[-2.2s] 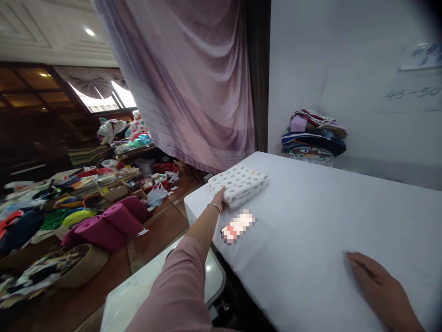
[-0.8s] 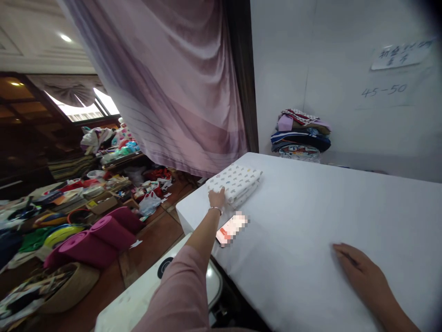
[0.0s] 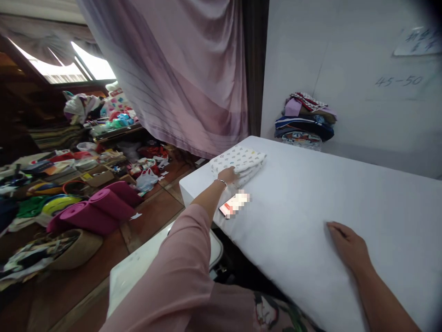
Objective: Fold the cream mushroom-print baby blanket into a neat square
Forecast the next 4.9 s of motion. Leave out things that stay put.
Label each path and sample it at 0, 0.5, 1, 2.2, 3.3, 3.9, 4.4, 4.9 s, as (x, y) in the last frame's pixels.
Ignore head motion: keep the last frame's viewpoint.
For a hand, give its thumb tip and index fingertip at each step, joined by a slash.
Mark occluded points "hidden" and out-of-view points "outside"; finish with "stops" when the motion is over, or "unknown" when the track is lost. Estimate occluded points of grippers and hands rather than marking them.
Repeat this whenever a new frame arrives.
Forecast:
cream mushroom-print baby blanket: (239, 160) (269, 150) (369, 245) (374, 277) (357, 267) (354, 265) stops
left hand: (238, 176)/(234, 169) (291, 157)/(290, 151) (354, 290)/(373, 271) (319, 250)/(322, 260) (283, 237)/(291, 240) (281, 239)/(289, 241) (289, 238)/(293, 231) (284, 233)/(294, 230)
right hand: (331, 229)/(328, 225) (341, 218)/(336, 216) (404, 271)/(385, 259) outside outside outside outside/(437, 285) outside

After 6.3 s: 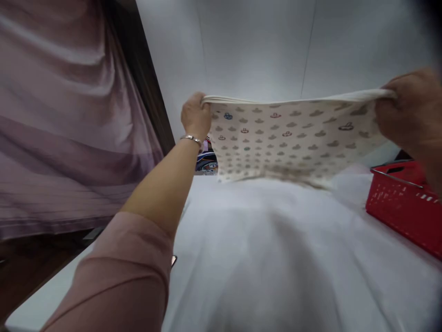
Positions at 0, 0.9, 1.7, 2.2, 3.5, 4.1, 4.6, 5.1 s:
cream mushroom-print baby blanket: (283, 138) (265, 207) (260, 206) (262, 207) (271, 223) (272, 231) (265, 231) (254, 208)
left hand: (206, 103)/(207, 106) (256, 232)/(257, 230) (285, 208)/(286, 213) (218, 204)/(216, 199) (245, 212)/(251, 209) (244, 269)/(249, 266) (206, 218)/(212, 210) (201, 187)/(196, 176)

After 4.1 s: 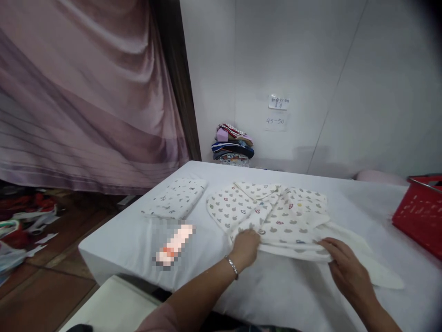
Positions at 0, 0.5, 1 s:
cream mushroom-print baby blanket: (283, 219) (277, 218) (269, 197)
left hand: (252, 247)/(258, 246) (224, 198)/(229, 192) (222, 170)/(218, 160)
right hand: (328, 258)/(317, 244) (313, 209)/(310, 206) (285, 188)/(285, 179)

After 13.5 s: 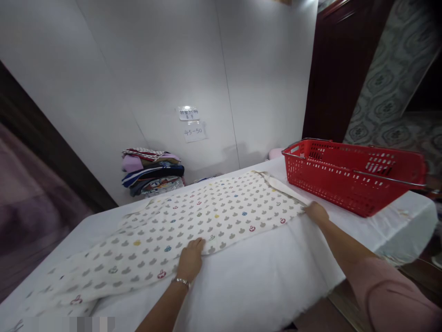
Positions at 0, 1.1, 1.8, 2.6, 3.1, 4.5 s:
cream mushroom-print baby blanket: (190, 226) (184, 243) (183, 244) (189, 242) (191, 244) (186, 244)
left hand: (193, 256)/(205, 242) (249, 236)/(254, 238) (239, 237)/(250, 241) (220, 206)/(235, 199) (220, 215)/(217, 211) (228, 222)/(230, 226)

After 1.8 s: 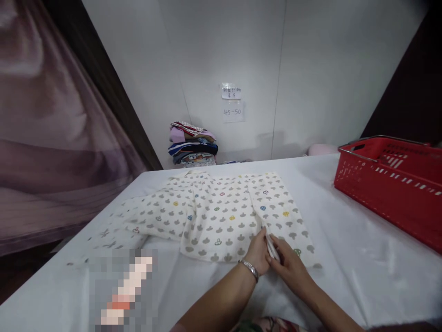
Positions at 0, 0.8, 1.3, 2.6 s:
left hand: (267, 225)/(279, 234) (251, 190)/(268, 187) (248, 198)/(246, 194) (257, 208)/(259, 212)
right hand: (270, 257)/(267, 237) (325, 265)/(314, 245) unknown

